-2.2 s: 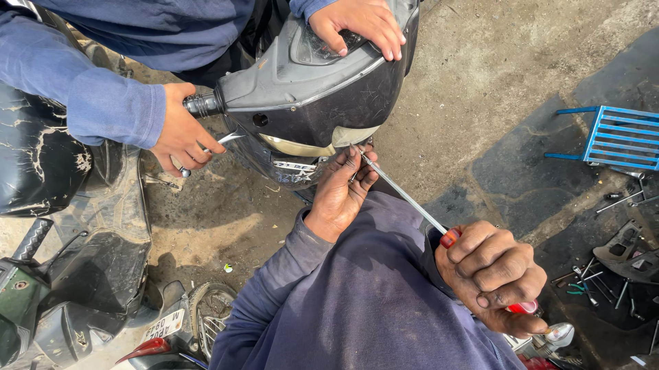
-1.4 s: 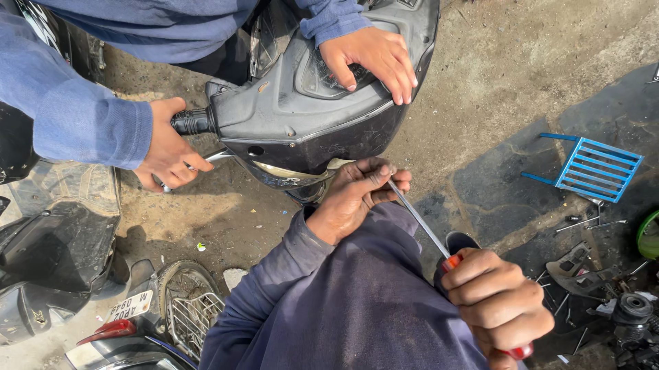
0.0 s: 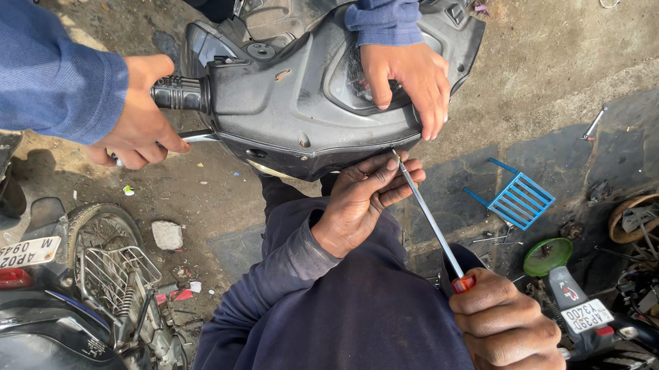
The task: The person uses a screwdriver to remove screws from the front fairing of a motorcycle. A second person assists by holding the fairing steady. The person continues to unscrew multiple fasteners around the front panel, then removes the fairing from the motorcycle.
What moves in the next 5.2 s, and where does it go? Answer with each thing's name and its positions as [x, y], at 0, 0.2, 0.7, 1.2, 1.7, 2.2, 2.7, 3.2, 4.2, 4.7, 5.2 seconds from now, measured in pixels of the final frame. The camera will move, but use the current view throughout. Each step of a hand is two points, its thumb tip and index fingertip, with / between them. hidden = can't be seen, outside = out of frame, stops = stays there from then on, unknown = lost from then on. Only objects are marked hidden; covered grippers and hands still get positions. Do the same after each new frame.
red-handled screwdriver: [461, 280] [463, 282] [474, 271] [520, 262] [521, 287] [504, 280] [499, 288] [517, 297] [497, 284] [502, 288] [491, 291]
left hand: [390, 163]/[407, 156] [392, 164]/[410, 156] [394, 165]/[412, 156] [429, 183]/[441, 185] [423, 171]/[426, 175] [442, 192]/[455, 204] [429, 181]/[433, 187] [437, 213]/[453, 212] [424, 185]/[421, 187] [443, 205]/[457, 233] [432, 189]/[431, 205]
right hand: [494, 345]/[500, 350] [494, 329]/[486, 342] [516, 336]/[530, 347] [604, 360]/[618, 326] [539, 356]/[589, 328] [526, 330]/[553, 282] [530, 333]/[548, 284] [546, 349]/[535, 296] [498, 332]/[513, 282] [504, 327]/[528, 291] [506, 361]/[502, 330]

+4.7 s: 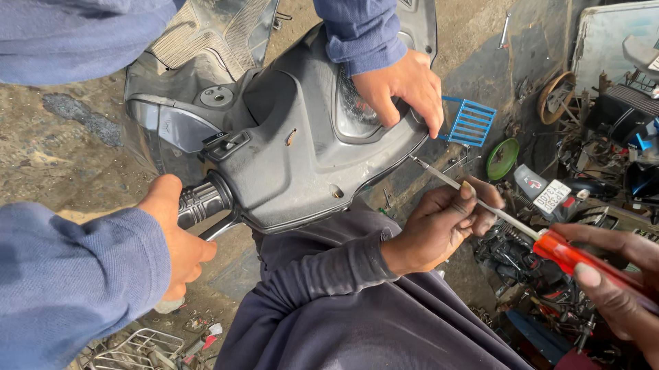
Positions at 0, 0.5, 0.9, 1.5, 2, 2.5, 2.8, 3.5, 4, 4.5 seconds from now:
red-handled screwdriver: [543, 241] [520, 238] [539, 234] [532, 233] [522, 241] [531, 248] [527, 249] [533, 243] [503, 237] [494, 230]
left hand: [470, 190]/[492, 211] [447, 176]/[454, 192] [452, 168]/[458, 183] [436, 165]/[429, 167] [424, 157]/[425, 165] [454, 191]/[477, 199] [455, 188]/[467, 204] [447, 174]/[453, 189] [427, 167]/[426, 173] [413, 161]/[408, 169]
right hand: [563, 275]/[562, 233] [556, 291]/[542, 267] [561, 288]/[545, 245] [552, 283]/[548, 239] [547, 280]/[558, 229] [559, 279]/[536, 239] [555, 279]/[534, 246] [569, 280]/[563, 231] [550, 282]/[545, 233] [524, 268]/[515, 220]

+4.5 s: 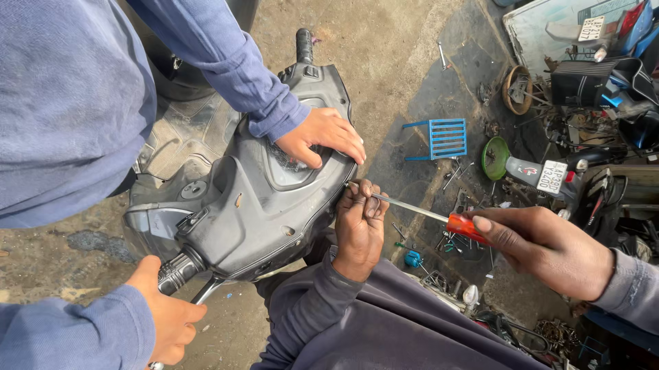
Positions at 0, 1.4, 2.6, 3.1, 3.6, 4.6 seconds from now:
red-handled screwdriver: [453, 222] [463, 210] [473, 210] [472, 207] [472, 219] [474, 211]
left hand: [364, 187]/[362, 195] [368, 179]/[379, 183] [366, 178]/[374, 182] [376, 179]/[392, 182] [373, 182]/[378, 187] [373, 181]/[377, 184]
right hand: [488, 246]/[469, 207] [508, 236]/[478, 203] [514, 241]/[491, 189] [483, 229]/[468, 190] [518, 243]/[480, 206] [514, 238]/[493, 197]

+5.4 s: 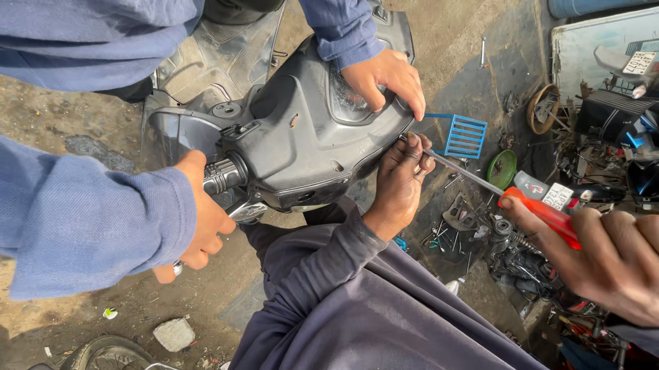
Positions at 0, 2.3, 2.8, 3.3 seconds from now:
red-handled screwdriver: [507, 196] outside outside outside
left hand: [415, 142]/[420, 146] outside outside outside
right hand: [551, 219]/[509, 198] outside outside outside

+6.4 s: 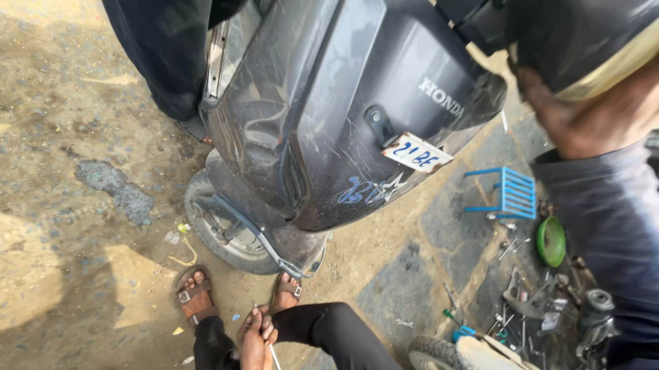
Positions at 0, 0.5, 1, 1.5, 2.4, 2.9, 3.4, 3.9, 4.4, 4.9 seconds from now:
red-handled screwdriver: [277, 364] outside outside [289, 362] [368, 220] [391, 187] [388, 180] [368, 167] [397, 144] [420, 138]
left hand: [255, 293]/[271, 291] [254, 316]/[269, 314] [244, 291]/[257, 289] [249, 286]/[261, 283] [412, 32]/[414, 43] outside unknown

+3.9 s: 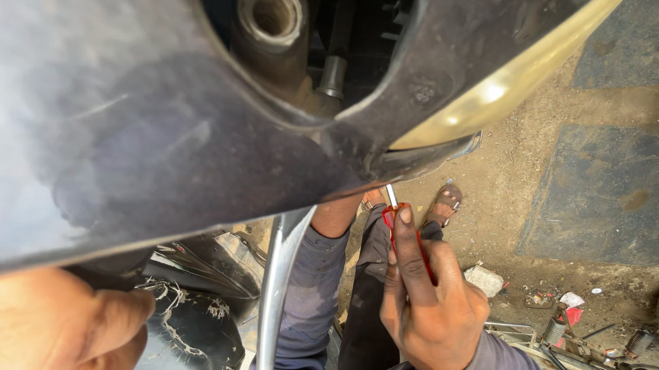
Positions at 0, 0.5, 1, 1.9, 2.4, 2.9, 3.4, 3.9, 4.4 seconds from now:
red-handled screwdriver: [395, 211] [395, 203] [405, 198] [394, 203] [374, 191] [398, 193] [374, 193] [379, 191] [368, 193]
left hand: [20, 329]/[27, 345] [133, 229]/[150, 250] [153, 240]/[148, 271] [13, 249]/outside [20, 260]/outside [337, 50]/[327, 31] [333, 76]/[330, 57] [329, 63]/[327, 42] [327, 70]/[322, 54]
right hand: [397, 259]/[403, 213] [399, 245]/[414, 198] [411, 238]/[418, 189] [398, 235]/[407, 192] [399, 224]/[379, 179] [403, 236]/[411, 202] [378, 220]/[392, 173] [377, 245]/[416, 187] [373, 223]/[380, 176]

